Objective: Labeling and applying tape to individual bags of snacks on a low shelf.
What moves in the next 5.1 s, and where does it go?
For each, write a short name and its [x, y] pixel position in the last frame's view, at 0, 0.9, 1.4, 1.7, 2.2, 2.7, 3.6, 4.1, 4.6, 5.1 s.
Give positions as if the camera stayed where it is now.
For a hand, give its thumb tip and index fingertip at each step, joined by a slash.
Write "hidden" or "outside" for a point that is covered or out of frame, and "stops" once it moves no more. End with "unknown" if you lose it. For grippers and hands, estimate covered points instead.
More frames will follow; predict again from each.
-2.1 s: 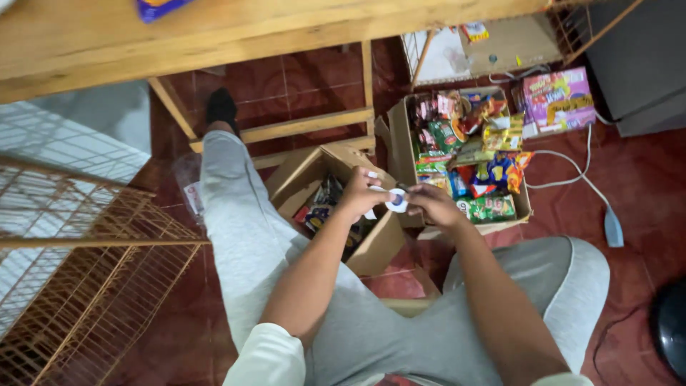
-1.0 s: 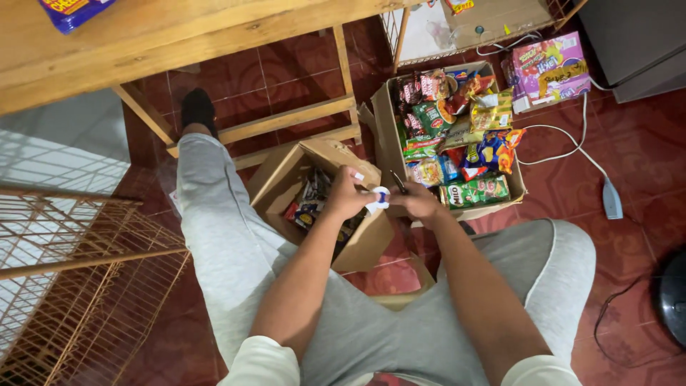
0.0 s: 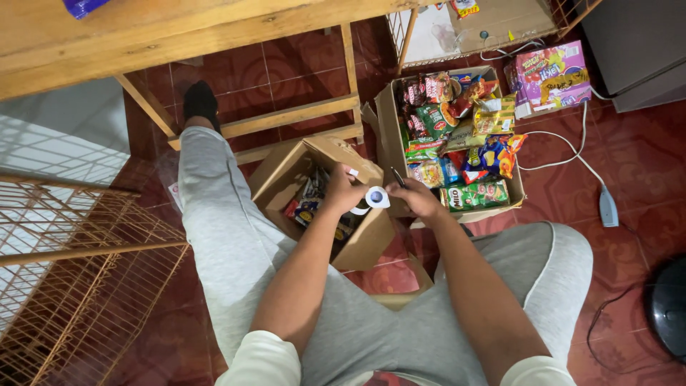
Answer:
black pen: [398, 178] [442, 157] [452, 154] [493, 142] hidden hidden [415, 154] [394, 162] [395, 160] [387, 163]
blue Cheese Ring snack bag: [493, 157] [493, 157] [493, 157] [493, 157] [485, 157] [469, 158] [377, 166] [363, 163] [370, 155] [370, 153]
small piece of white tape: [353, 172] [412, 157] [423, 156] hidden hidden hidden [392, 172] [368, 175] hidden hidden
left hand: [368, 187]/[351, 169] [404, 174]/[411, 162] [413, 172]/[420, 158] [455, 168]/[453, 153] [479, 173]/[471, 152] [467, 156]/[459, 153] [372, 206]/[367, 148] [362, 204]/[344, 131] [373, 198]/[342, 126] [373, 191]/[337, 127]
right hand: [389, 191]/[387, 194] [419, 165]/[418, 164] [429, 161]/[430, 162] [475, 157]/[479, 156] [497, 166]/[501, 159] [491, 172]/[490, 164] [401, 171]/[403, 172] [372, 176]/[379, 173] [377, 173]/[381, 168] [366, 174]/[373, 172]

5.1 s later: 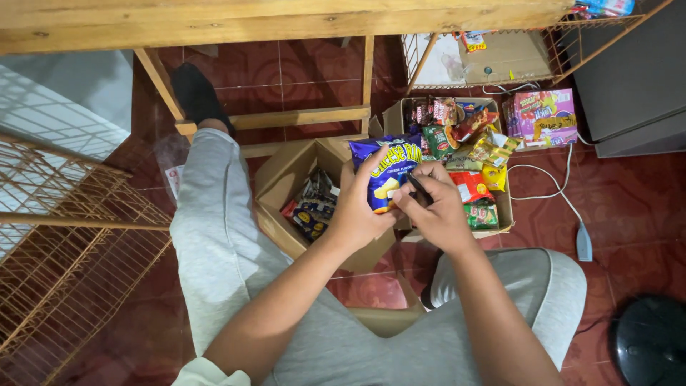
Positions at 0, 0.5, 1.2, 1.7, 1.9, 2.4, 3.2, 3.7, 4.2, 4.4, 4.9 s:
black pen: [419, 188] [418, 189] [441, 176] [424, 182] [441, 181] [430, 187] [467, 206] [468, 216] [470, 219] [464, 216] [462, 217]
blue Cheese Ring snack bag: [390, 175] [388, 173] [387, 171] [389, 174] [391, 173] [393, 175] [395, 178] [410, 171] [404, 170] [399, 169] [398, 167]
left hand: [402, 212]/[382, 147] [399, 206]/[382, 148] [401, 211]/[377, 144] [402, 207]/[378, 146] [403, 212]/[379, 148] [405, 209]/[386, 151] [410, 217]/[400, 164] [420, 214]/[411, 161] [412, 213]/[410, 158] stops
right hand: [398, 195]/[403, 194] [395, 195]/[402, 190] [414, 178]/[430, 185] [393, 193]/[422, 189] [412, 174]/[434, 183] [388, 197]/[422, 177] [423, 191]/[427, 188] [420, 193]/[439, 189] [415, 188]/[434, 200] [409, 190]/[429, 201] [405, 192]/[422, 203]

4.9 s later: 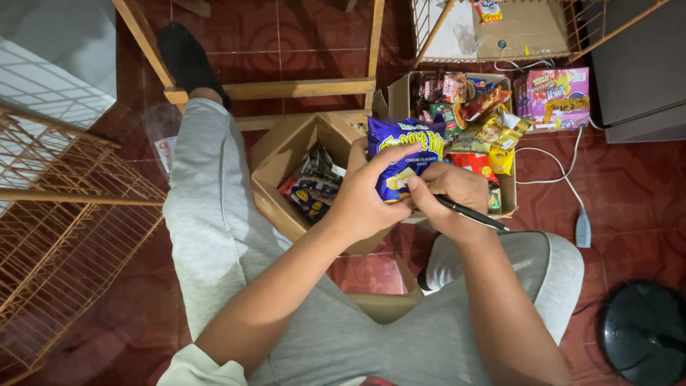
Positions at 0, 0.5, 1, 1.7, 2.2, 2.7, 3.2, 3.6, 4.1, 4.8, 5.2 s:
black pen: [468, 212] [497, 193] [470, 207] [469, 205] [483, 199] [467, 205] [469, 202] [466, 205] [461, 203] [462, 200] [514, 175]
right hand: [409, 183]/[427, 195] [459, 166]/[472, 176] [412, 178]/[429, 189] [413, 175]/[432, 186] [424, 172]/[442, 185] [412, 175]/[431, 187] [412, 177]/[429, 188] [410, 175]/[430, 187] [406, 177]/[427, 189] [406, 177]/[430, 190] [480, 159]/[479, 152]

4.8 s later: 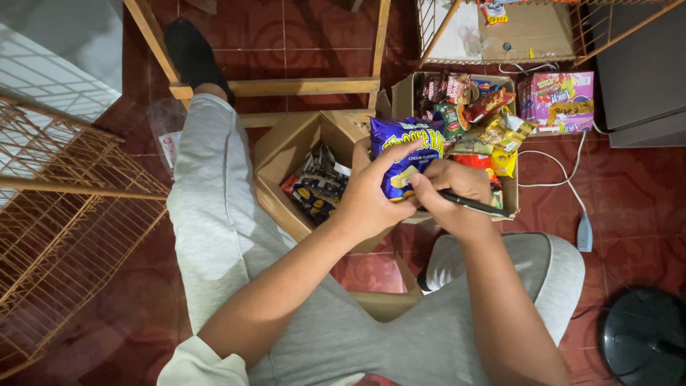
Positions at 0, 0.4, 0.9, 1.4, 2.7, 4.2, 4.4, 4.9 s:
white tape roll: hidden hidden [388, 250] [388, 250] [399, 186] [398, 188] [406, 181] [409, 167]
black pen: [468, 203] [523, 178] [499, 182] hidden [396, 193] [431, 183] stops
blue Cheese Ring snack bag: [407, 158] [414, 162] [413, 134] outside hidden hidden hidden hidden
left hand: [416, 200]/[416, 143] [419, 206]/[420, 146] [415, 199]/[409, 130] outside [373, 197]/[388, 184] [385, 188]/[392, 170] [391, 183]/[396, 157] [395, 180]/[394, 168]
right hand: [413, 179]/[437, 192] [488, 162]/[487, 155] [438, 172]/[443, 144] outside [400, 203]/[399, 186] [406, 189]/[397, 195] [401, 186]/[397, 188] [402, 185]/[401, 184]

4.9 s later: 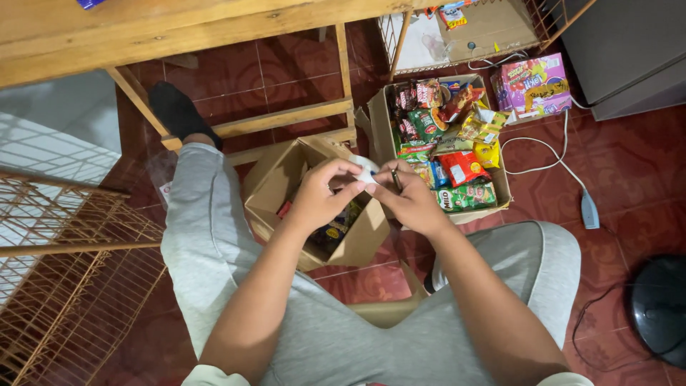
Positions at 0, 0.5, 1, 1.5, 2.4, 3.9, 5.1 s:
white tape roll: [364, 170] [368, 177] [370, 179] [371, 184] [374, 182] [381, 190] [380, 189]
black pen: [397, 180] [406, 182] [392, 193] [391, 198] [384, 203] [405, 188] [377, 190]
left hand: [361, 186]/[359, 174] [362, 184]/[361, 169] [362, 189]/[359, 184] [360, 188]/[356, 187] [362, 185]/[359, 180] [366, 190]/[371, 186] [362, 191]/[349, 181]
right hand: [370, 189]/[370, 188] [375, 192]/[375, 187] [374, 198]/[378, 184] [377, 202]/[377, 186] [376, 204]/[376, 185] [391, 201]/[388, 193] [389, 207]/[382, 192]

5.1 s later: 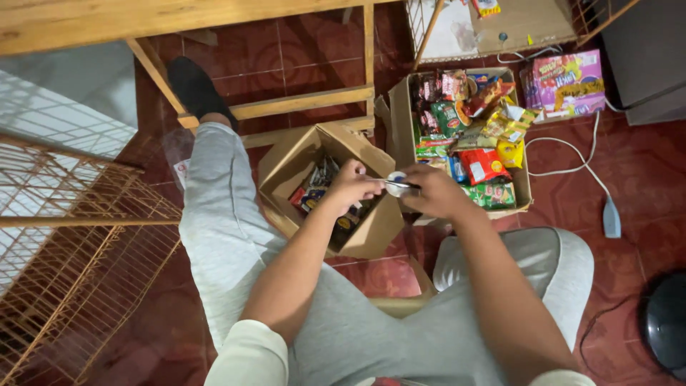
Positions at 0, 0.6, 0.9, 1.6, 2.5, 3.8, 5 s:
white tape roll: [398, 183] [392, 189] [390, 189] [389, 190] [391, 196] [391, 196] hidden
black pen: [394, 183] [399, 182] [396, 184] [407, 176] [410, 164] [530, 148] [452, 180]
yellow Crispy Patata snack bag: [509, 122] [509, 122] [509, 122] [509, 122] [509, 122] [507, 139] [397, 197]
small piece of white tape: hidden [361, 179] [360, 180] [400, 171] [395, 165] hidden hidden
left hand: [379, 183]/[367, 172] [371, 188]/[359, 177] [370, 189]/[357, 176] [368, 177]/[363, 163] [377, 177]/[375, 157] [487, 152]/[474, 143] [352, 171]/[344, 150]
right hand: [406, 202]/[400, 186] [395, 200]/[397, 174] [394, 203]/[389, 179] [397, 200]/[397, 166] [398, 168]/[399, 168] [515, 153]/[534, 139] [405, 204]/[442, 149]

